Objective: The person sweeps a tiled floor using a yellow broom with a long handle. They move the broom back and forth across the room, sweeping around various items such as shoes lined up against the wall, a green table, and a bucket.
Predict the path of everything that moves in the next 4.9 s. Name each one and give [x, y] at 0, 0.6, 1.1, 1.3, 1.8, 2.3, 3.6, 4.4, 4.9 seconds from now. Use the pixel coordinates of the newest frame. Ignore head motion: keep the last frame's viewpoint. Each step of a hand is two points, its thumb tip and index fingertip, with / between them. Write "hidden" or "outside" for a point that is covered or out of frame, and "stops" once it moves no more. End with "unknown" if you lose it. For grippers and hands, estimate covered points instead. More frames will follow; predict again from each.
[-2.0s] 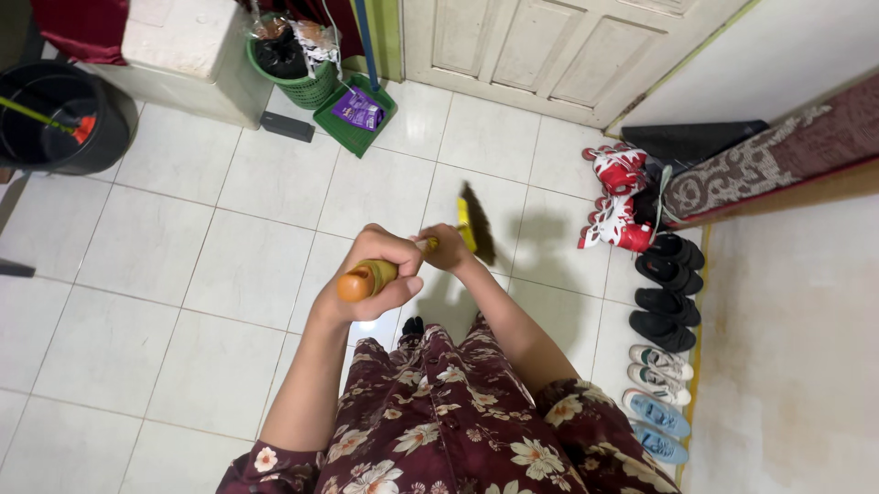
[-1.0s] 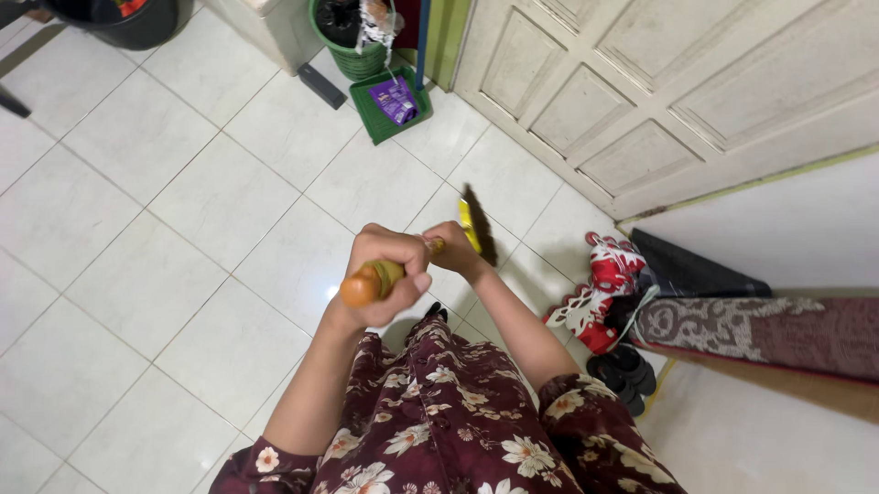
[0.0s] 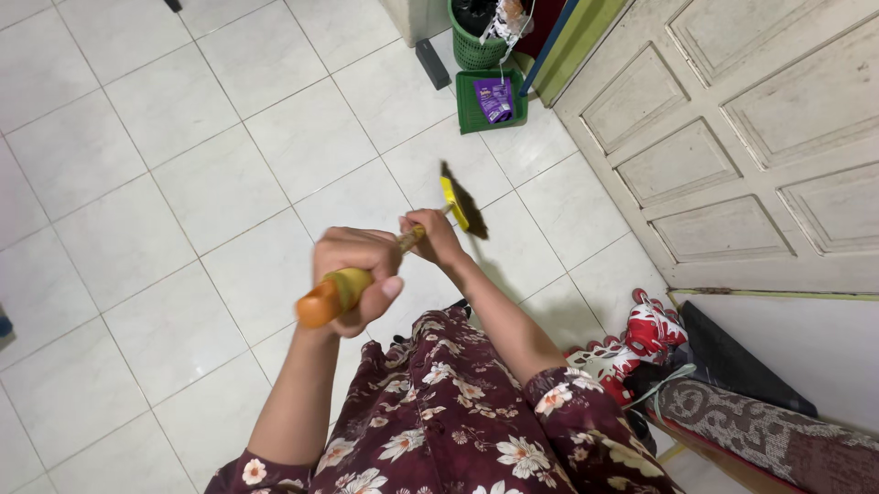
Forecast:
yellow long-handled broom: [415, 235] [485, 235] [506, 204] [540, 214] [497, 207] [498, 193] [386, 197] [386, 202] [252, 162]
left hand: [401, 275]/[365, 290] [446, 246]/[418, 249] [475, 206]/[447, 226] [517, 216]/[489, 237] [514, 209]/[473, 231] [489, 208]/[468, 222] [318, 182]/[299, 211] [301, 167]/[289, 191] [128, 157]/[116, 179]
right hand: [399, 224]/[416, 235] [481, 230]/[491, 239] [481, 204]/[495, 217] [523, 215]/[533, 223] [469, 214]/[485, 221] [489, 196]/[502, 200] [389, 210]/[399, 218] [406, 220]/[409, 222] [265, 173]/[291, 185]

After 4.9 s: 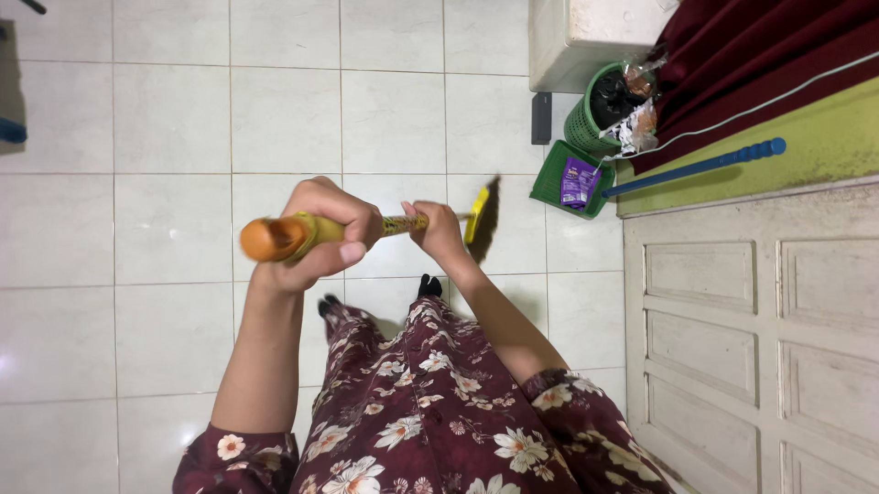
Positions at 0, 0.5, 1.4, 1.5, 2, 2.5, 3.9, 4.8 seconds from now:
yellow long-handled broom: [415, 222] [430, 218] [480, 264] [501, 308] [506, 363] [541, 424] [429, 490] outside
left hand: [355, 250]/[322, 247] [329, 171]/[310, 177] [393, 253]/[375, 221] [463, 281]/[440, 258] [509, 367]/[492, 335] [584, 455]/[549, 401] [477, 493]/[477, 474] outside
right hand: [400, 205]/[416, 224] [435, 221]/[443, 229] [483, 240]/[474, 261] [497, 287]/[493, 300] [487, 338]/[491, 339] [527, 379]/[515, 387] [413, 461]/[407, 466] outside

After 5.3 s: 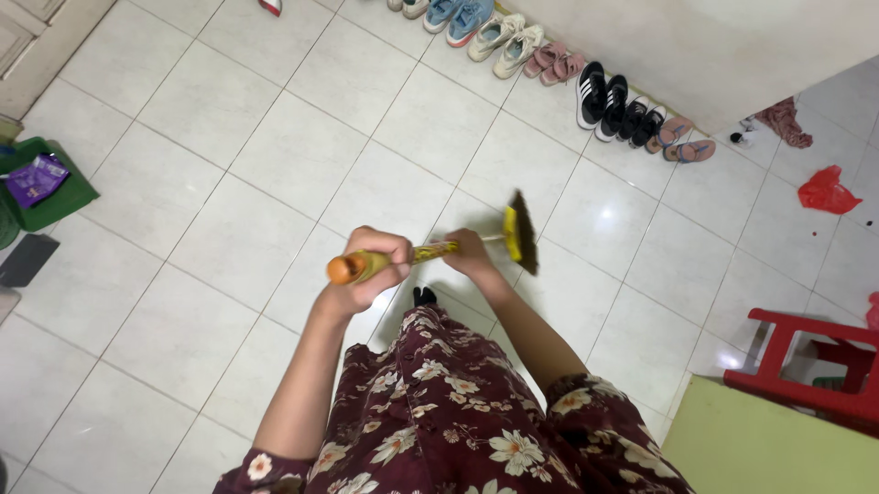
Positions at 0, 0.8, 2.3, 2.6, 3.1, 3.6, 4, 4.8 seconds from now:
yellow long-handled broom: [444, 247] [403, 268] [373, 267] [445, 283] [466, 309] [525, 343] [538, 386] [544, 381]
left hand: [403, 273]/[376, 273] [323, 286]/[308, 295] [306, 345]/[276, 338] [379, 303]/[362, 303] [431, 310]/[418, 310] [496, 342]/[473, 338] [536, 398]/[516, 388] [526, 383]/[503, 379]
right hand: [442, 249]/[443, 249] [407, 254]/[423, 264] [375, 242]/[390, 260] [448, 256]/[453, 277] [463, 305]/[465, 302] [514, 317]/[514, 330] [522, 365]/[524, 375] [530, 354]/[529, 363]

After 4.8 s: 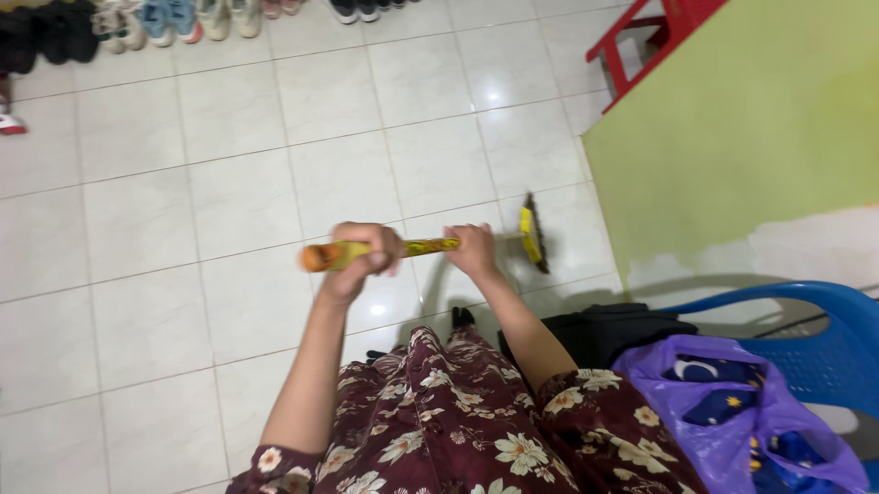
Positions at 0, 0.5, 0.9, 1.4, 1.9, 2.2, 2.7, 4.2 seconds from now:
yellow long-handled broom: [446, 244] [451, 253] [452, 240] [436, 258] [207, 369] [226, 355] [231, 398] outside
left hand: [383, 257]/[371, 268] [423, 274]/[396, 269] [402, 263]/[384, 272] [381, 263]/[371, 289] outside [74, 493]/[117, 492] outside outside
right hand: [445, 233]/[451, 240] [436, 246]/[445, 256] [442, 237]/[442, 236] [440, 258]/[445, 259] [225, 340]/[254, 334] [247, 313]/[271, 312] [256, 364]/[282, 358] [167, 489]/[191, 471]

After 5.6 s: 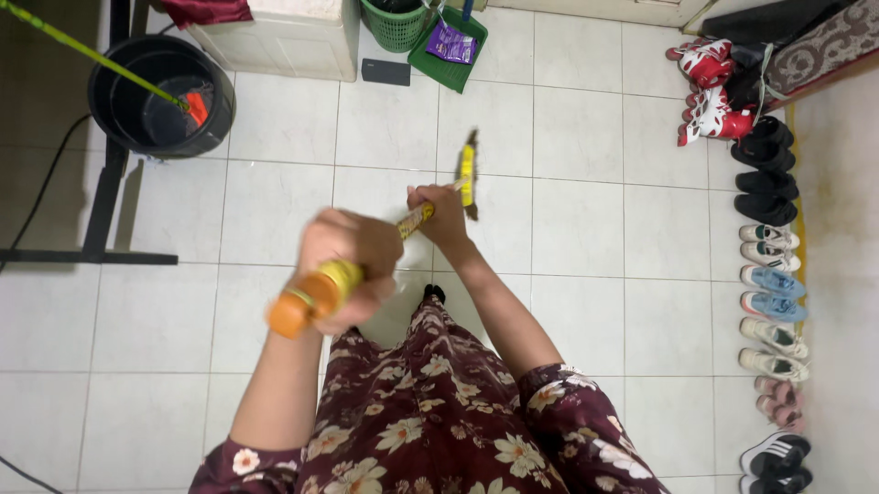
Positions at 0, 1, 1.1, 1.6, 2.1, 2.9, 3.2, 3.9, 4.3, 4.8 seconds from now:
yellow long-handled broom: [420, 214] [361, 226] [343, 225] [378, 266] [278, 254] [278, 272] [227, 381] outside outside outside
left hand: [389, 282]/[356, 285] [332, 310]/[299, 311] [287, 323]/[259, 328] [299, 261]/[290, 283] [198, 314]/[177, 320] [219, 316]/[140, 233] [325, 314]/[272, 282] outside outside outside
right hand: [407, 191]/[421, 210] [355, 200]/[379, 213] [345, 195]/[367, 212] [400, 258]/[402, 266] [292, 228]/[314, 238] [235, 251]/[233, 243] [150, 368]/[142, 326] outside outside outside

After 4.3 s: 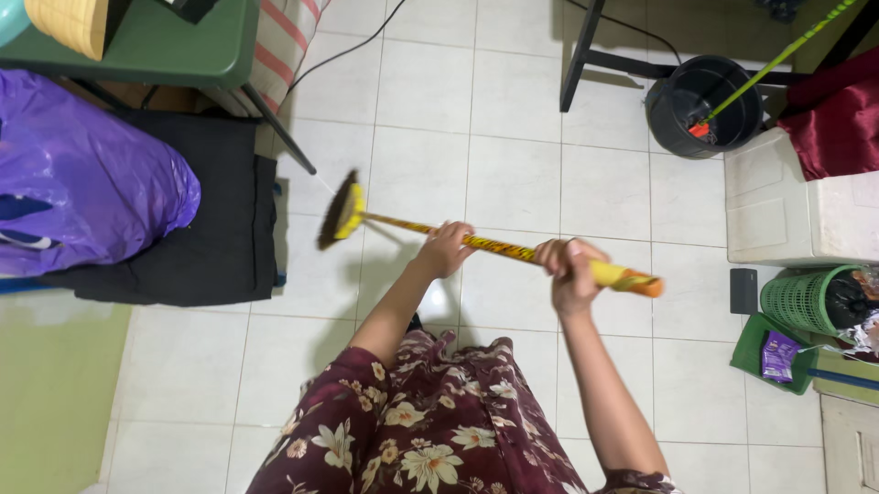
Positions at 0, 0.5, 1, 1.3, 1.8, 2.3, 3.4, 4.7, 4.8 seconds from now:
yellow long-handled broom: [478, 243] [465, 217] [489, 241] [587, 228] [502, 260] [610, 262] [659, 275] [695, 245] [666, 235]
left hand: [475, 249]/[471, 232] [462, 226]/[450, 214] [482, 248]/[472, 235] [570, 237]/[562, 221] [491, 263]/[477, 255] [597, 268]/[584, 253] [634, 276]/[629, 262] [661, 249]/[657, 235] [638, 242]/[633, 226]
right hand: [575, 245]/[569, 274] [569, 214]/[555, 238] [591, 234]/[587, 266] [744, 233]/[738, 265] [600, 240]/[608, 266] [788, 267]/[783, 302] [802, 313]/[800, 343] outside/[869, 305] [865, 267]/[832, 290]

